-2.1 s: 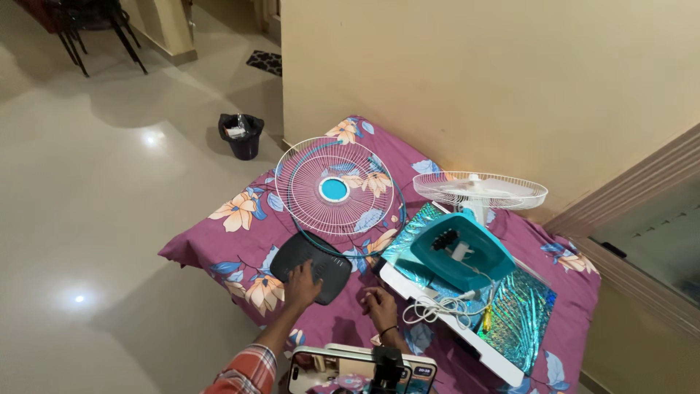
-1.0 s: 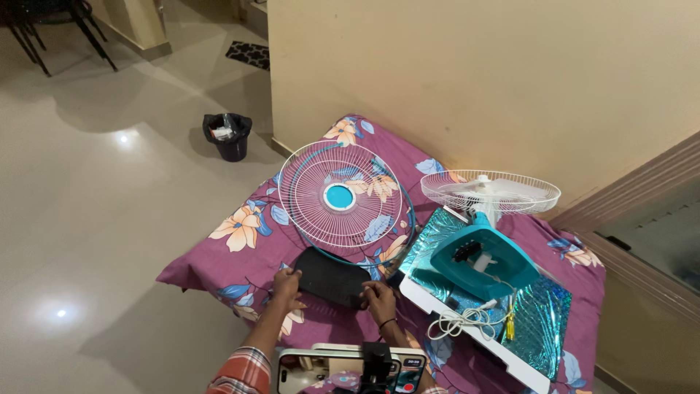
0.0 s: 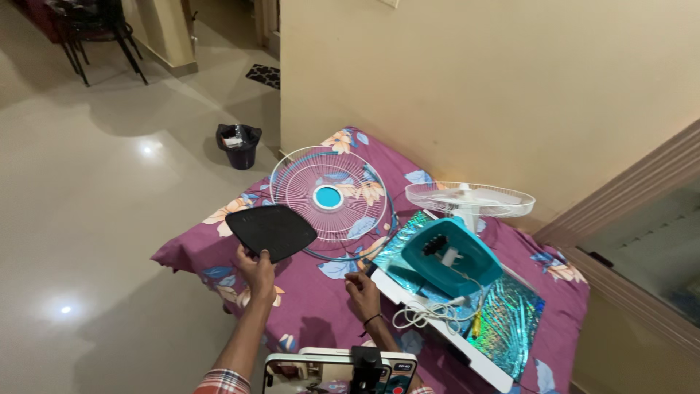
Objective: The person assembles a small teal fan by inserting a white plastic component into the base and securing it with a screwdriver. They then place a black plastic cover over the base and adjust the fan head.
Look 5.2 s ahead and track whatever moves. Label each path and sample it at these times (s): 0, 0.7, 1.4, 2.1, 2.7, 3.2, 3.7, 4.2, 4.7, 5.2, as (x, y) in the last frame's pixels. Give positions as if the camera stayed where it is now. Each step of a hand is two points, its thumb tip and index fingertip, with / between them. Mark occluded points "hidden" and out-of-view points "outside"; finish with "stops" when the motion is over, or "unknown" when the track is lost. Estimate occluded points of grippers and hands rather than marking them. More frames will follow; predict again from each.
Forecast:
black plastic base cover: (271, 231) (393, 260) (469, 299) (461, 291) (446, 269) (442, 264) (440, 267) (435, 277) (435, 268) (435, 258)
left hand: (266, 251)/(248, 240) (356, 281)/(351, 264) (431, 304)/(428, 280) (417, 278)/(408, 262) (375, 241)/(375, 229) (342, 261)/(341, 245) (284, 237)/(283, 217) (239, 224)/(237, 204) (277, 300)/(270, 275) (399, 224)/(392, 208)
right hand: (347, 282)/(346, 276) (410, 293)/(408, 293) (471, 350)/(491, 319) (493, 313)/(499, 306) (478, 286)/(487, 277) (472, 281)/(480, 272) (468, 289)/(480, 283) (458, 303)/(468, 299) (462, 290)/(471, 284) (464, 263)/(471, 247)

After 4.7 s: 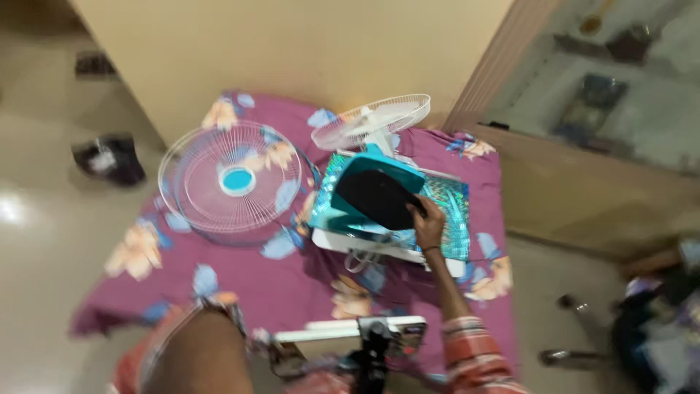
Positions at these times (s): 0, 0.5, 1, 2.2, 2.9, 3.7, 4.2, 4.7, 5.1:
black plastic base cover: (380, 198) (376, 190) (376, 189) (371, 191) (371, 191) (401, 188) (399, 192) (390, 186) (381, 189)
teal and white table fan: (375, 155) (375, 155) (375, 155) (375, 155) (374, 152) (402, 153) (399, 159) (394, 153) (388, 159)
left hand: (241, 349)/(217, 329) (330, 185)/(315, 172) (348, 215)/(322, 204) (349, 208)/(324, 197) (344, 203)/(330, 194) (382, 161)/(381, 142) (383, 186)/(388, 149) (368, 180)/(374, 145) (361, 182)/(368, 147)
right hand: (410, 206)/(416, 196) (402, 182)/(402, 165) (404, 176)/(405, 163) (403, 179)/(406, 162) (400, 180)/(405, 156) (415, 203)/(425, 193) (417, 211)/(423, 201) (413, 224)/(417, 212) (401, 224)/(411, 205)

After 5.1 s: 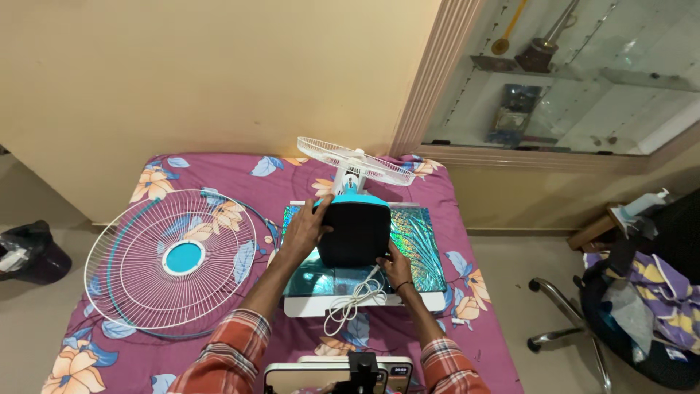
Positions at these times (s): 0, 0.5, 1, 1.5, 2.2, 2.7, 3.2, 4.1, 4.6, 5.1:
coiled white power cord: (350, 304) (346, 304) (396, 304) stops
left hand: (330, 230)/(331, 194) (329, 221)/(323, 185) (331, 221)/(325, 183) (334, 225)/(328, 190) (349, 229)/(349, 192) (347, 227)/(344, 189) (353, 227)/(317, 185) (341, 232)/(304, 212) (332, 255)/(317, 236) (347, 280)/(333, 252)
right hand: (378, 259)/(384, 236) (363, 275)/(378, 263) (401, 261)/(395, 239) (370, 253)/(389, 218) (372, 254)/(390, 227) (374, 253)/(394, 225) (380, 253)/(393, 229) (395, 251)/(408, 231) (397, 265)/(408, 244) (392, 292)/(403, 270)

